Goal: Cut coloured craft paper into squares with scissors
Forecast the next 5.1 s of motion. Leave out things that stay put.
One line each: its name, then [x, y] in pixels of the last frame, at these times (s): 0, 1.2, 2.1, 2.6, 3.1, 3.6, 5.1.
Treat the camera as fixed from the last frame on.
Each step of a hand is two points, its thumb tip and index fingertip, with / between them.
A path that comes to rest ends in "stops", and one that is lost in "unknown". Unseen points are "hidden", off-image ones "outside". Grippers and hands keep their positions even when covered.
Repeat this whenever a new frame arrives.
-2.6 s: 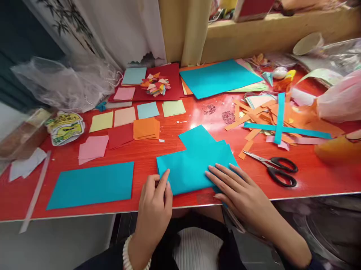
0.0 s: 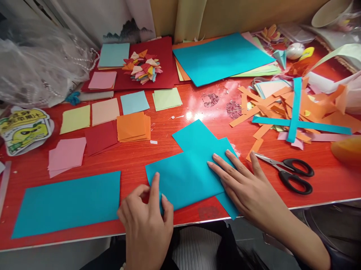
teal paper rectangle with diagonal crease: [191, 175] [199, 173] [199, 173] [197, 181] [166, 165] [186, 202] [178, 197]
plain teal paper rectangle: [195, 136] [195, 136] [195, 136] [195, 138] [220, 175] [203, 176] [197, 165]
left hand: [158, 195]/[156, 175] [180, 228]/[163, 209] [174, 227]/[164, 209] [179, 219]/[185, 197] [122, 210]/[129, 178] [179, 224]/[184, 195] [171, 136]/[168, 137]
right hand: [224, 182]/[208, 165] [184, 249]/[173, 215] [245, 205]/[245, 185] [236, 214]/[231, 201] [264, 218]/[261, 211] [235, 266]/[203, 242] [204, 142]/[191, 131]

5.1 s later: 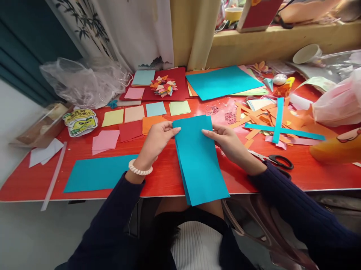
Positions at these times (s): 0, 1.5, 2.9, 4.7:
teal paper rectangle with diagonal crease: [184, 176] hidden hidden [214, 112]
plain teal paper rectangle: [200, 159] [201, 159] [200, 119] [175, 126]
left hand: [184, 126]/[181, 129] [184, 125]/[184, 129] [200, 142]/[199, 146] [178, 126]/[177, 127]
right hand: [205, 130]/[197, 126] [204, 132]/[197, 127] [206, 131]/[204, 131] [230, 113]/[222, 116]

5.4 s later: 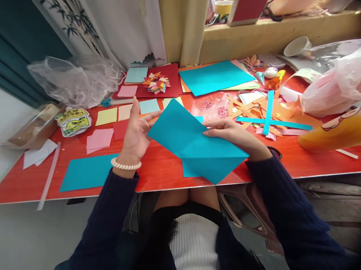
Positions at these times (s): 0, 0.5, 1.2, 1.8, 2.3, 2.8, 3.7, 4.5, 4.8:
teal paper rectangle with diagonal crease: [195, 141] [186, 114] [184, 121] [189, 121] [190, 121] [190, 122] [191, 132] [190, 134] [188, 136]
left hand: [143, 99]/[167, 113] [157, 113]/[157, 107] [157, 111]/[157, 110] [161, 114]/[160, 112] [162, 115]/[162, 113] [163, 116]/[163, 113] [166, 135]/[165, 124] [187, 156]/[197, 152] [177, 165]/[188, 156]

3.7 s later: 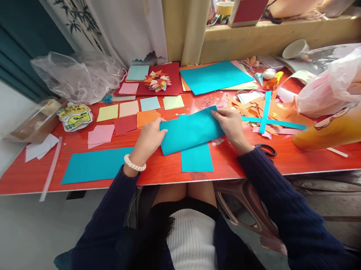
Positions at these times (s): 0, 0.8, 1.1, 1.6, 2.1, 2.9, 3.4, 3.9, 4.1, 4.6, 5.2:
teal paper rectangle with diagonal crease: [191, 130] [190, 131] [188, 134] [186, 134] [187, 135] [187, 134] [188, 138] [185, 135] [191, 139] [183, 163] [225, 164]
plain teal paper rectangle: [196, 157] [196, 157] [196, 157] [196, 157] [196, 157] [196, 157] [196, 162] [233, 150] [257, 139] [202, 169] [205, 170]
left hand: [166, 131]/[165, 121] [186, 152]/[196, 149] [176, 160]/[187, 151] [163, 167]/[176, 155] [166, 167]/[174, 157] [165, 173]/[172, 159] [174, 166]/[172, 161] [165, 159]/[176, 153] [170, 170]/[173, 159] [181, 191]/[182, 177] [195, 213]/[203, 193]
right hand: [212, 110]/[218, 120] [209, 113]/[216, 122] [209, 114]/[216, 122] [210, 114]/[218, 122] [196, 130]/[193, 115] [221, 147]/[214, 138] [208, 168]/[203, 151] [258, 172]/[258, 157] [278, 169]/[293, 148] [207, 208]/[199, 194] [219, 188]/[207, 191]

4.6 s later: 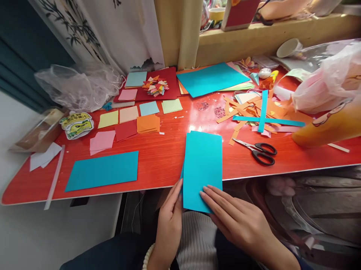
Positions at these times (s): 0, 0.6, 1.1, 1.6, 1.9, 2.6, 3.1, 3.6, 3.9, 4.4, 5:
teal paper rectangle with diagonal crease: [184, 165] [225, 164] hidden hidden hidden hidden hidden hidden hidden hidden hidden
plain teal paper rectangle: [203, 170] [206, 172] [204, 169] [204, 166] [205, 151] [195, 145] [196, 144] [196, 145] [196, 145] [196, 144] [200, 129]
left hand: [183, 194]/[184, 180] [198, 216]/[204, 195] [195, 206]/[201, 189] [193, 197]/[195, 183] [178, 144]/[178, 138] [179, 118]/[179, 115] [179, 119]/[178, 116] [178, 116]/[178, 118] [177, 116]/[177, 118] [177, 116]/[176, 119] [195, 134]/[196, 130]
right hand: [209, 210]/[201, 196] [221, 189]/[210, 192] [221, 188]/[209, 186] [215, 190]/[207, 190] [215, 168]/[212, 168] [194, 125]/[191, 121] [194, 124]/[190, 123] [195, 125]/[192, 123] [196, 126]/[192, 123] [196, 125]/[192, 123] [207, 113]/[202, 110]

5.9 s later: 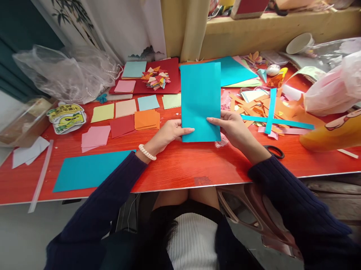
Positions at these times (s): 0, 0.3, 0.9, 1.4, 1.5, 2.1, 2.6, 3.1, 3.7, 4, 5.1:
plain teal paper rectangle: [201, 102] [202, 99] [202, 97] [201, 98] [200, 101] [191, 122] [191, 120] [194, 108] [199, 104] [199, 102] [188, 102]
left hand: [197, 128]/[197, 126] [197, 127]/[197, 128] [198, 128]/[198, 129] [193, 121]/[193, 123] [187, 116]/[186, 117] [169, 109]/[167, 115] [180, 112]/[177, 116] [191, 125]/[184, 129] [195, 127]/[193, 129] [196, 129]/[194, 133] [196, 129]/[193, 117]
right hand: [208, 118]/[202, 113] [208, 119]/[203, 111] [208, 118]/[204, 111] [208, 118]/[204, 113] [207, 120]/[203, 114] [200, 130]/[199, 132] [201, 127]/[198, 128] [204, 122]/[199, 119] [208, 118]/[202, 112] [208, 118]/[203, 109] [267, 148]/[265, 141]

